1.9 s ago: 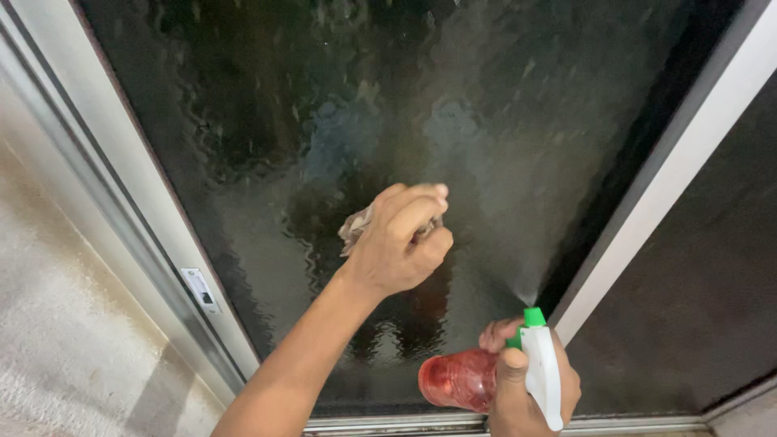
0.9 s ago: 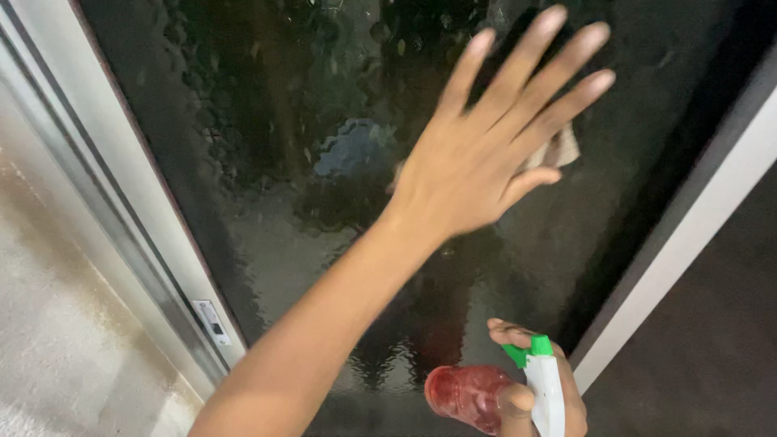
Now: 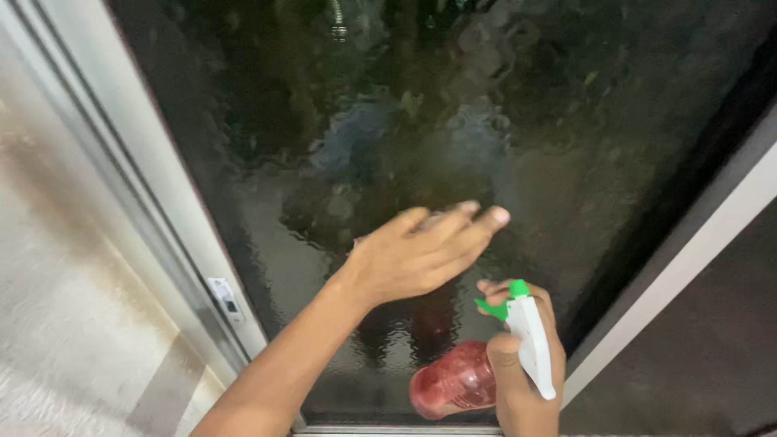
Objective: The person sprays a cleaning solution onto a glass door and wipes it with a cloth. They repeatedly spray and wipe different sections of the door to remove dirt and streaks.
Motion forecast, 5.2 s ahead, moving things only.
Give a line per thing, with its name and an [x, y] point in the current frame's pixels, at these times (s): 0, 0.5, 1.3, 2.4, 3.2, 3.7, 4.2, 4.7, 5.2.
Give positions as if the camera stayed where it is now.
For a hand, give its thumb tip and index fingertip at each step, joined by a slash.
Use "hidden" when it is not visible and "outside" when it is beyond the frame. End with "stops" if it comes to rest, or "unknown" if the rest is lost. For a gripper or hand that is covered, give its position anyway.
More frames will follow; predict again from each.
red spray bottle with white and green trigger head: [486, 364] [403, 312] [408, 280] [362, 280] [348, 282] [359, 275] [380, 278] [350, 262] [320, 188]
beige cleaning cloth: [413, 233] [398, 277] hidden [490, 142] [472, 222] [461, 180] [471, 52] [523, 16] [518, 18]
left hand: [455, 250]/[474, 233] [375, 243]/[448, 203] [437, 314]/[395, 185] [378, 299]/[341, 184] [371, 293]/[339, 191] [379, 276]/[350, 185] [403, 279]/[375, 177] [370, 266]/[332, 136] [359, 139]/[314, 21]
right hand: [501, 335]/[492, 295] [438, 281]/[448, 240] [419, 241]/[414, 205] [451, 203]/[436, 155] [455, 247]/[440, 222] [406, 228]/[393, 180] [412, 153]/[418, 58] [420, 117]/[437, 25] unknown

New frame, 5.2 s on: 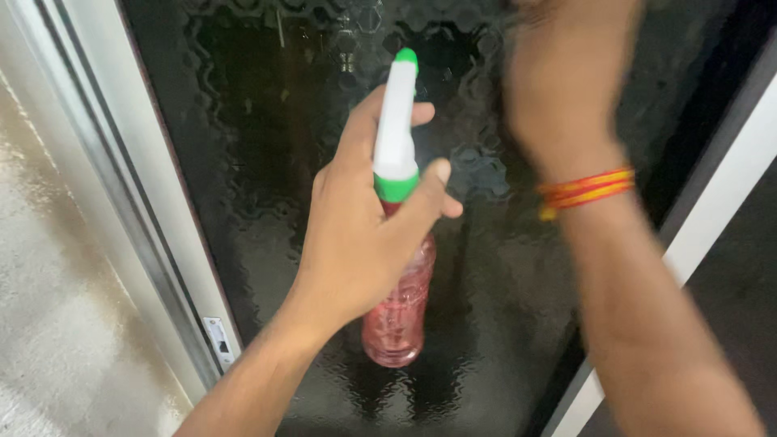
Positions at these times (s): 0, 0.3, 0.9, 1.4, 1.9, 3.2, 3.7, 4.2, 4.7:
red spray bottle with white and green trigger head: [396, 212] [345, 218] [292, 249] [240, 252] [233, 208] [375, 169] [426, 228] [357, 270] [300, 282]
beige cleaning cloth: [545, 99] [542, 100] [475, 130] [319, 134] hidden [594, 62] [569, 174] [480, 110] [481, 126]
left hand: [434, 175]/[406, 92] [376, 163]/[352, 98] [318, 203]/[284, 139] [260, 212]/[218, 150] [247, 168]/[203, 106] [411, 120]/[371, 36] [461, 189]/[432, 120] [383, 234]/[353, 177] [327, 258]/[303, 201]

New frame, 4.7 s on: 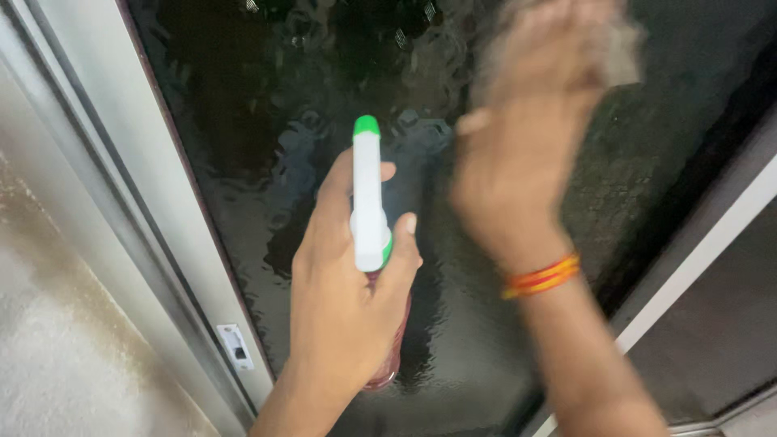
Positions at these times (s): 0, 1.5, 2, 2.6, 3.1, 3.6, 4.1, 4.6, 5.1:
red spray bottle with white and green trigger head: [375, 255] [361, 272] [531, 295] [539, 306] [458, 336] [310, 367] [241, 397] [348, 357] [474, 321]
beige cleaning cloth: [571, 51] [574, 230] [606, 214] [667, 226] [586, 202] [417, 202] [300, 234] [434, 283] [537, 295]
left hand: [408, 224]/[367, 154] [381, 255]/[334, 195] [545, 288]/[517, 228] [555, 302]/[529, 248] [475, 322]/[441, 269] [338, 352]/[307, 298] [275, 373]/[247, 317] [373, 347]/[342, 288] [492, 317]/[469, 263]
right hand: [475, 136]/[524, 58] [504, 259]/[552, 216] [539, 258]/[588, 205] [618, 258]/[674, 215] [521, 244]/[545, 205] [378, 258]/[374, 212] [275, 286]/[258, 240] [399, 309]/[415, 268] [500, 306]/[523, 273]

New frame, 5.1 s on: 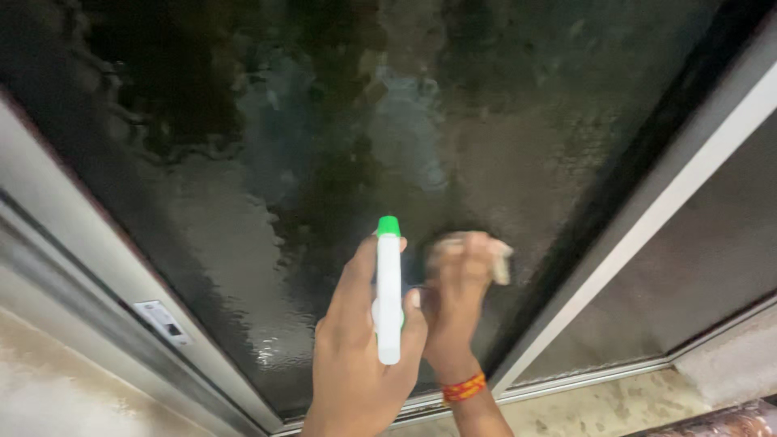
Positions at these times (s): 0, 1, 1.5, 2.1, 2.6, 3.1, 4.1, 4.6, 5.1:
red spray bottle with white and green trigger head: [388, 306] [439, 306] [296, 349] [123, 408] [162, 409] [337, 356] [453, 303] [316, 343] [139, 424]
beige cleaning cloth: [471, 259] [549, 251] [490, 231] [364, 267] [338, 219] [453, 218] [465, 212] [348, 230] [211, 271]
left hand: [412, 297]/[383, 235] [463, 301]/[433, 238] [324, 340]/[298, 276] [162, 388]/[133, 319] [194, 392]/[169, 329] [384, 354]/[340, 294] [494, 292]/[440, 245] [351, 316]/[309, 272] [184, 382]/[144, 337]
right hand: [432, 272]/[456, 235] [505, 266]/[522, 234] [425, 255]/[473, 214] [311, 278]/[352, 243] [271, 256]/[309, 202] [397, 255]/[424, 215] [437, 240]/[460, 193] [319, 267]/[312, 225] [177, 303]/[140, 268]

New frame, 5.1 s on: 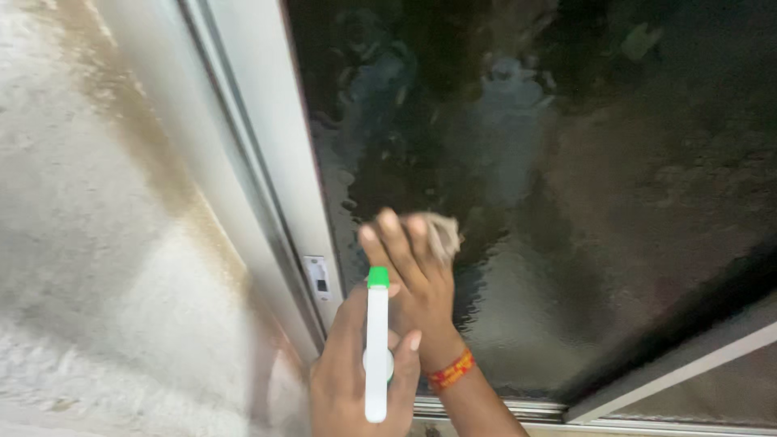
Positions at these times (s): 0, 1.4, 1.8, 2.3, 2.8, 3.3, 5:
red spray bottle with white and green trigger head: [378, 357] [525, 348] [606, 330] [694, 324] [690, 311] [547, 302] [416, 338]
beige cleaning cloth: [420, 238] [544, 255] [661, 214] [717, 256] [681, 245] [587, 232] [498, 241]
left hand: [415, 332]/[379, 284] [562, 338]/[526, 281] [646, 320]/[607, 268] [731, 320]/[703, 263] [725, 303]/[701, 249] [577, 298]/[555, 255] [447, 327]/[419, 279]
right hand: [381, 260]/[370, 223] [512, 285]/[509, 246] [628, 245]/[640, 200] [661, 275]/[704, 239] [631, 265]/[652, 233] [554, 256]/[558, 226] [465, 259]/[461, 235]

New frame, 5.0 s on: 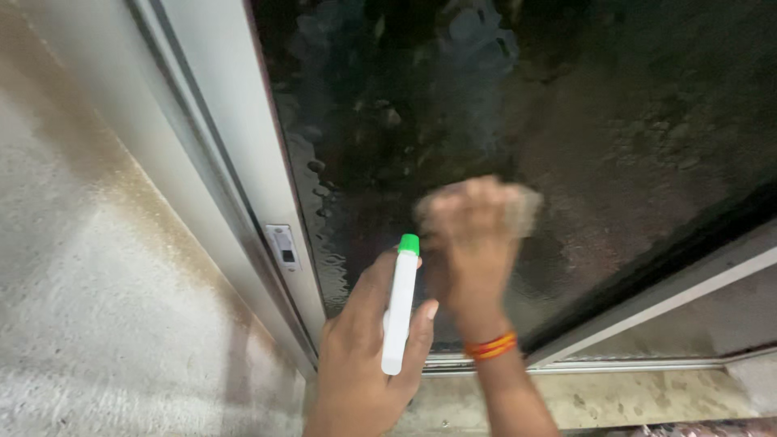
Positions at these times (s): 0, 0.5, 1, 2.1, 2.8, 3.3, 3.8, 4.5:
red spray bottle with white and green trigger head: [397, 319] [504, 306] [645, 299] [677, 302] [504, 312] [402, 326] [319, 351] [398, 325]
beige cleaning cloth: [483, 210] [535, 221] [578, 231] [736, 228] [582, 246] [549, 255] [503, 214] [481, 252]
left hand: [431, 306]/[399, 254] [531, 302]/[500, 251] [672, 297]/[636, 247] [703, 303]/[668, 244] [534, 303]/[501, 250] [434, 317]/[401, 263] [354, 338]/[334, 280] [434, 318]/[401, 264]
right hand: [448, 229]/[444, 204] [503, 239]/[512, 210] [557, 244]/[565, 224] [660, 234]/[701, 212] [533, 257]/[565, 222] [507, 260]/[548, 228] [470, 241]/[466, 192] [439, 262]/[447, 233]

